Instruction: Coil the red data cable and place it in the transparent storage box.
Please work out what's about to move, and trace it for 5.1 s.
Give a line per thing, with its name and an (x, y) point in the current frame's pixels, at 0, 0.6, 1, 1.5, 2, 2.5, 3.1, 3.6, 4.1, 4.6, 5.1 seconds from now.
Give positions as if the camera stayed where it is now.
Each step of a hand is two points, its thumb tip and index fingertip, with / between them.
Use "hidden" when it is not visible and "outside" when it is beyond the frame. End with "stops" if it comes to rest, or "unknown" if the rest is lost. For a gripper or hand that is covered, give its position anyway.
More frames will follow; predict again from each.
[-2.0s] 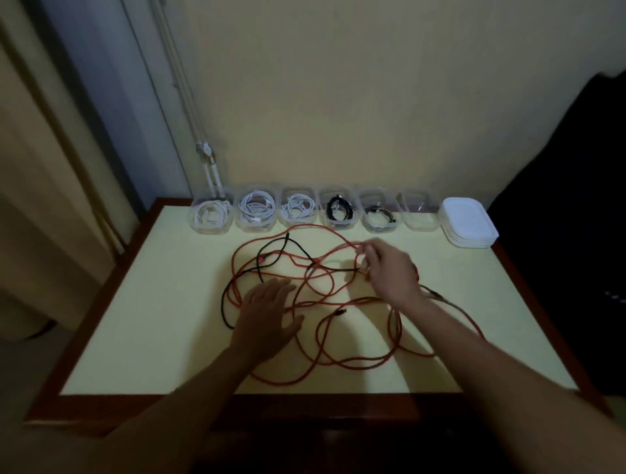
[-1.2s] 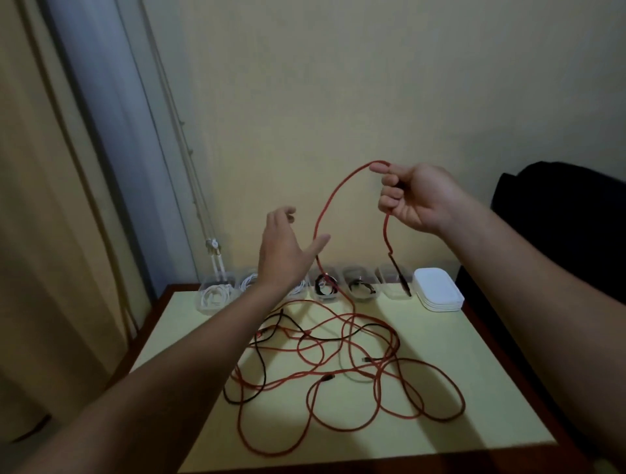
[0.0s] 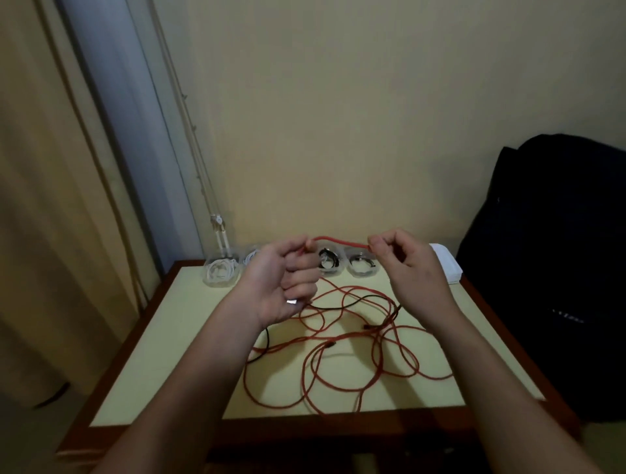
thick red data cable: (357, 332) (349, 360) (356, 436) outside outside outside (310, 385) (270, 410) outside outside outside
left hand: (310, 239)/(310, 248) (235, 268)/(254, 258) (319, 344)/(350, 356) (340, 373)/(368, 427) (373, 404)/(394, 391) (361, 395)/(397, 388) (206, 352)/(257, 333) (171, 346)/(193, 308) (336, 417)/(375, 401) (351, 412)/(377, 385) (328, 402)/(372, 388)
right hand: (373, 237)/(376, 257) (388, 352)/(383, 363) (400, 370)/(379, 386) (425, 399)/(370, 420) (394, 393)/(381, 465) (393, 390)/(380, 443) (441, 390)/(440, 406) (399, 412)/(397, 427) (410, 412)/(393, 448) (394, 416)/outside (389, 411)/outside

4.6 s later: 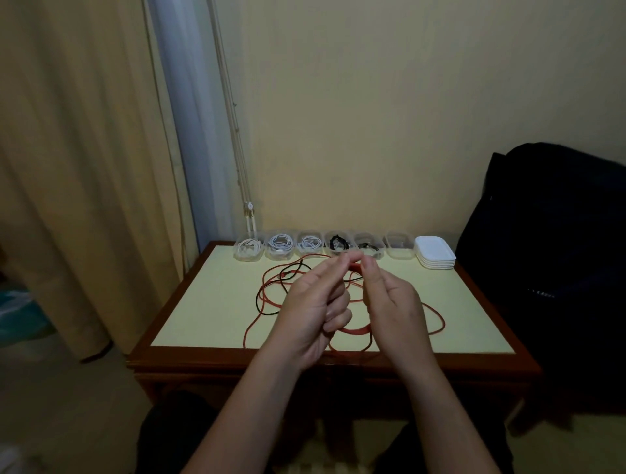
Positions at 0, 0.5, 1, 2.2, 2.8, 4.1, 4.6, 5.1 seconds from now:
thick red data cable: (354, 313) (354, 311) (278, 266) (352, 315) (350, 310) (260, 268) (345, 317) (348, 313)
left hand: (345, 260)/(362, 256) (334, 255)/(359, 255) (242, 244)/(257, 229) (338, 273)/(364, 262) (328, 263)/(355, 260) (230, 234)/(246, 223) (335, 277)/(357, 277) (342, 265)/(364, 267)
right hand: (368, 258)/(344, 282) (366, 256)/(358, 299) (372, 272)/(368, 289) (367, 259)/(350, 279) (359, 259)/(337, 285) (361, 288)/(363, 304) (366, 271)/(361, 299) (364, 264)/(335, 276)

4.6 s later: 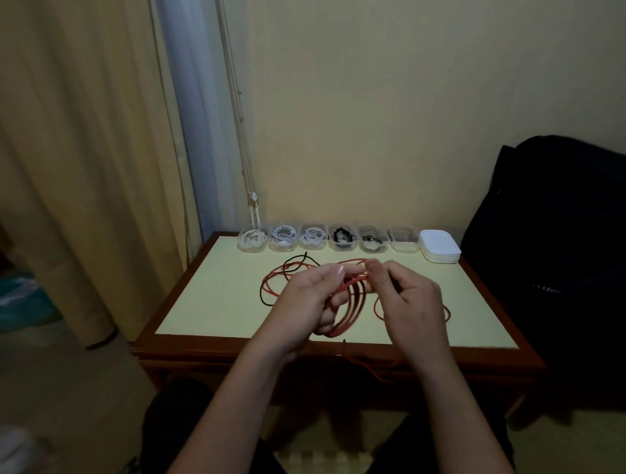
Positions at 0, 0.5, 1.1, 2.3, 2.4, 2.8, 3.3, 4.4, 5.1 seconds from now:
thick red data cable: (350, 308) (353, 304) (354, 300) (275, 257) (290, 279) (354, 317) (357, 308) (255, 252) (322, 291)
left hand: (340, 268)/(362, 268) (348, 256)/(370, 258) (340, 252)/(361, 264) (258, 227)/(264, 212) (284, 238)/(288, 217) (346, 274)/(367, 276) (350, 259)/(374, 270) (220, 233)/(239, 222) (314, 266)/(322, 248)
right hand: (372, 262)/(366, 290) (370, 255)/(340, 266) (372, 254)/(342, 266) (365, 287)/(365, 299) (356, 286)/(356, 303) (365, 265)/(359, 282) (375, 261)/(346, 269) (387, 272)/(387, 286) (355, 280)/(355, 307)

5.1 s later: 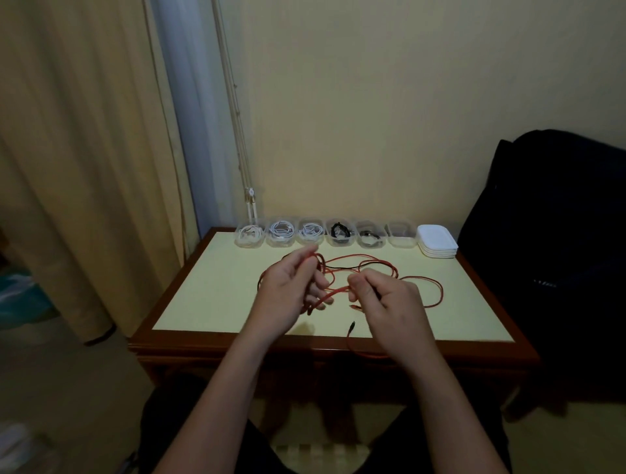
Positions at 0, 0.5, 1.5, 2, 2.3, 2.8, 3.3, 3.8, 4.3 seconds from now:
thick red data cable: (319, 285) (352, 304) (357, 291) (329, 273) (272, 249) (287, 250) (356, 304) (354, 299) (322, 274)
left hand: (311, 260)/(319, 242) (339, 261)/(367, 262) (343, 256)/(363, 271) (295, 236)/(327, 229) (233, 235)/(252, 221) (265, 229)/(267, 213) (347, 264)/(367, 263) (348, 259)/(366, 257) (299, 240)/(321, 234)
right hand: (352, 275)/(352, 300) (371, 259)/(357, 272) (380, 250)/(377, 289) (388, 252)/(382, 287) (398, 272)/(403, 282) (357, 287)/(363, 306) (371, 259)/(372, 287) (371, 262)/(357, 288) (373, 268)/(368, 294)

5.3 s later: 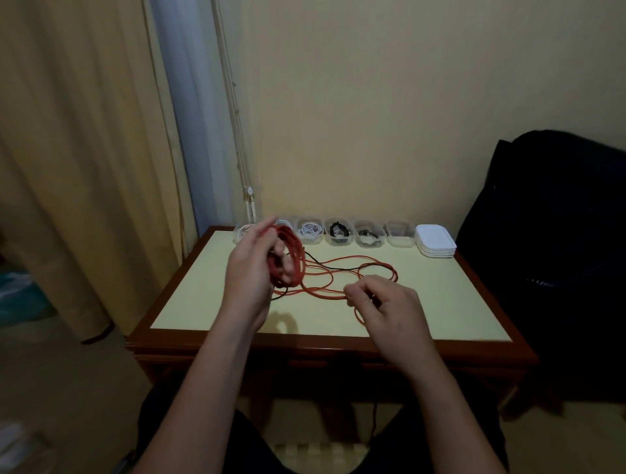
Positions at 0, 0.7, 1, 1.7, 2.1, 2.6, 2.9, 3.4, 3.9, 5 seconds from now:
thick red data cable: (287, 257) (350, 304) (351, 304) (291, 261) (247, 260) (325, 293) (350, 317) (351, 308) (351, 303) (295, 263)
left hand: (272, 233)/(278, 216) (345, 268)/(364, 259) (351, 266)/(367, 263) (266, 235)/(283, 224) (212, 246)/(228, 236) (320, 266)/(328, 251) (347, 274)/(370, 275) (345, 266)/(364, 277) (338, 259)/(364, 255) (284, 238)/(283, 216)
right hand: (349, 286)/(351, 305) (368, 260)/(352, 275) (366, 264)/(359, 290) (379, 267)/(377, 273) (383, 278)/(381, 284) (359, 269)/(359, 302) (365, 264)/(367, 271) (367, 262)/(352, 285) (367, 260)/(354, 292) (337, 282)/(341, 312)

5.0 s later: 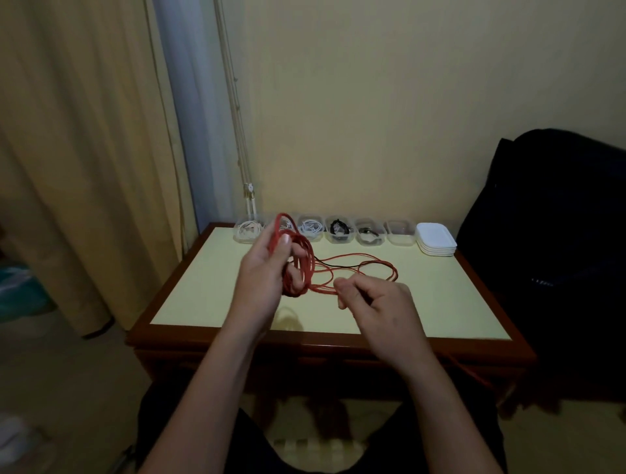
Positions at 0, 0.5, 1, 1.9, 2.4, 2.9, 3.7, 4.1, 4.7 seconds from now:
thick red data cable: (296, 260) (346, 318) (349, 316) (294, 265) (313, 281) (330, 290) (318, 277) (296, 267) (303, 267)
left hand: (286, 235)/(285, 212) (342, 277)/(362, 265) (347, 269)/(365, 260) (264, 231)/(284, 219) (289, 249)/(307, 237) (310, 256)/(325, 249) (307, 244)/(316, 231) (268, 231)/(284, 219) (275, 236)/(287, 225)
right hand: (339, 279)/(343, 309) (348, 268)/(354, 292) (354, 266)/(353, 294) (358, 316)/(353, 312) (367, 301)/(363, 305) (352, 281)/(331, 287) (371, 288)/(355, 290) (429, 294)/(418, 296) (384, 322)/(383, 316)

